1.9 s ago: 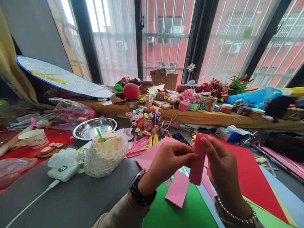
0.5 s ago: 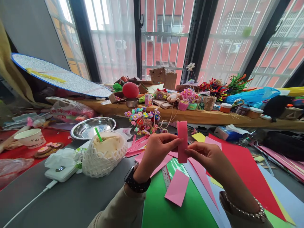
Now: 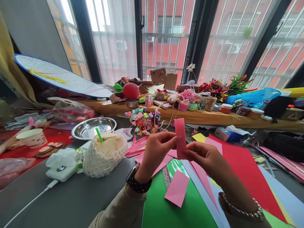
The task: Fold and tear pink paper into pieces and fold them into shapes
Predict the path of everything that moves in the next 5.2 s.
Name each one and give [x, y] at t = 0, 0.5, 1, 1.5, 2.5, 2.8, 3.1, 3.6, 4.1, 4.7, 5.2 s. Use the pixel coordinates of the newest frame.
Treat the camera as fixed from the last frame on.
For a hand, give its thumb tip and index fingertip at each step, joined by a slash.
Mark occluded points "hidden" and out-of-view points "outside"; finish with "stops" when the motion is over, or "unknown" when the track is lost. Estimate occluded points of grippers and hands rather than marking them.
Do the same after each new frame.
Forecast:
folded pink paper strip: [181, 139] [183, 141] [183, 146] [185, 151] [191, 163] [190, 165] [189, 166] [196, 169] [194, 161] [196, 158] [195, 154]
left hand: [181, 138]/[181, 140] [185, 142]/[184, 145] [184, 142]/[184, 143] [185, 144]/[184, 143] [186, 145]/[185, 146] [186, 145]/[185, 146] [189, 148]/[187, 147] [189, 149]/[188, 151] [188, 146]/[186, 148] [187, 144]/[186, 146] [187, 144]/[187, 144]
right hand: [184, 151]/[182, 154] [187, 146]/[186, 151] [187, 148]/[188, 154] [189, 149]/[188, 151] [192, 147]/[190, 147] [192, 146]/[190, 146] [193, 147]/[191, 146] [192, 146]/[191, 147] [193, 143]/[189, 144] [191, 146]/[189, 148] [193, 147]/[191, 150]

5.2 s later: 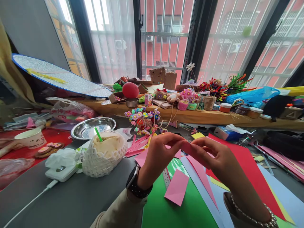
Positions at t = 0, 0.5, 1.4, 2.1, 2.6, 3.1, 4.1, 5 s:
folded pink paper strip: [195, 153] [192, 152] [184, 140] [187, 145] [188, 150] [186, 142] [185, 146] [183, 147]
left hand: [186, 143]/[186, 143] [184, 142]/[186, 143] [174, 133]/[174, 132] [180, 138]/[180, 138] [182, 143]/[185, 144] [176, 137]/[177, 138] [179, 144]/[181, 145] [180, 146]/[181, 147]
right hand: [192, 146]/[190, 149] [192, 146]/[189, 149] [200, 142]/[198, 145] [195, 145]/[192, 149] [192, 147]/[189, 150] [201, 143]/[198, 145] [197, 145]/[196, 149] [192, 148]/[190, 149]

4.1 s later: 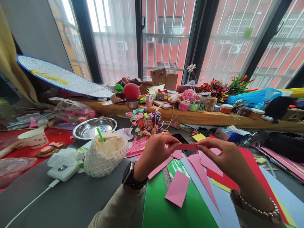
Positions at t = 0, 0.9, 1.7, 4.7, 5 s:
folded pink paper strip: [186, 147] [184, 148] [184, 150] [169, 146] [169, 147]
left hand: [180, 145]/[182, 146] [181, 147]/[182, 148] [183, 151]/[182, 151] [160, 146]/[158, 154] [163, 145]/[161, 150]
right hand: [198, 146]/[197, 150] [193, 149]/[192, 150] [187, 149]/[185, 153] [193, 138]/[191, 129] [169, 145]/[167, 146]

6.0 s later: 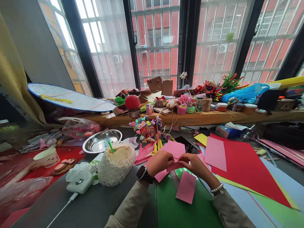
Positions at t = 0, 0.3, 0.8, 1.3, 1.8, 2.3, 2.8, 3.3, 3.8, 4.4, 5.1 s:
folded pink paper strip: [176, 166] [173, 171] [176, 160] [180, 158] [182, 155] [183, 156] [183, 157] [184, 158] [181, 163] stops
left hand: [172, 161]/[173, 164] [169, 168]/[170, 170] [172, 158]/[173, 161] [185, 163]/[181, 154] [186, 161]/[184, 155] [184, 159]/[184, 156] [186, 162]/[184, 156] [185, 160]/[184, 155] [183, 158]/[185, 159] [182, 159]/[182, 163] [179, 156]/[179, 161]
right hand: [180, 161]/[178, 163] [182, 163]/[180, 166] [184, 154]/[182, 159] [184, 155]/[185, 162] [185, 155]/[185, 160] [185, 155]/[184, 160] [183, 156]/[183, 160] [184, 155]/[183, 160] [184, 155]/[183, 157] [185, 156]/[185, 154] [185, 159]/[178, 154]

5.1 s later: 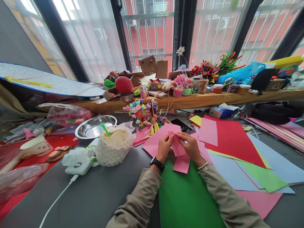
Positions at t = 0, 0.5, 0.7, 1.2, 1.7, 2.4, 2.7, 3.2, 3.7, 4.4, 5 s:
left hand: [174, 135]/[174, 140] [176, 137]/[177, 138] [175, 136]/[176, 139] [173, 134]/[174, 140] [176, 137]/[176, 138] [179, 139]/[178, 144] [178, 139]/[178, 144] [178, 139]/[177, 145] [177, 139]/[173, 145] [178, 139]/[177, 144] [180, 141]/[176, 146]
right hand: [180, 138]/[174, 134] [181, 135]/[178, 133] [180, 137]/[177, 135] [179, 139]/[173, 136] [180, 136]/[177, 134] [180, 136]/[178, 138] [180, 136]/[179, 138] [179, 136]/[180, 141] [180, 137]/[180, 142] [179, 137]/[179, 139] [182, 134]/[181, 138]

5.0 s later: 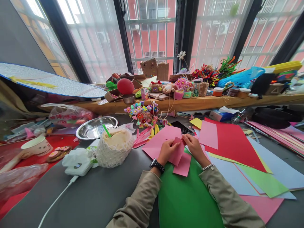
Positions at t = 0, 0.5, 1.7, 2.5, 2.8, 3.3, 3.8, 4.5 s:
folded pink paper strip: [177, 152] [178, 135] [173, 131] [174, 132] [176, 133] [178, 133] [176, 132] [174, 133]
left hand: [180, 143]/[177, 149] [172, 135]/[172, 135] [173, 137]/[173, 139] [174, 139]/[174, 141] [176, 140]/[176, 141] [178, 140]/[178, 142] [180, 141]/[178, 145] [181, 143]/[180, 145]
right hand: [183, 136]/[182, 141] [190, 132]/[189, 135] [178, 141]/[179, 134] [179, 141]/[176, 141] [179, 141]/[178, 142] [180, 140]/[179, 140] [181, 138]/[182, 133] [180, 138]/[180, 141]

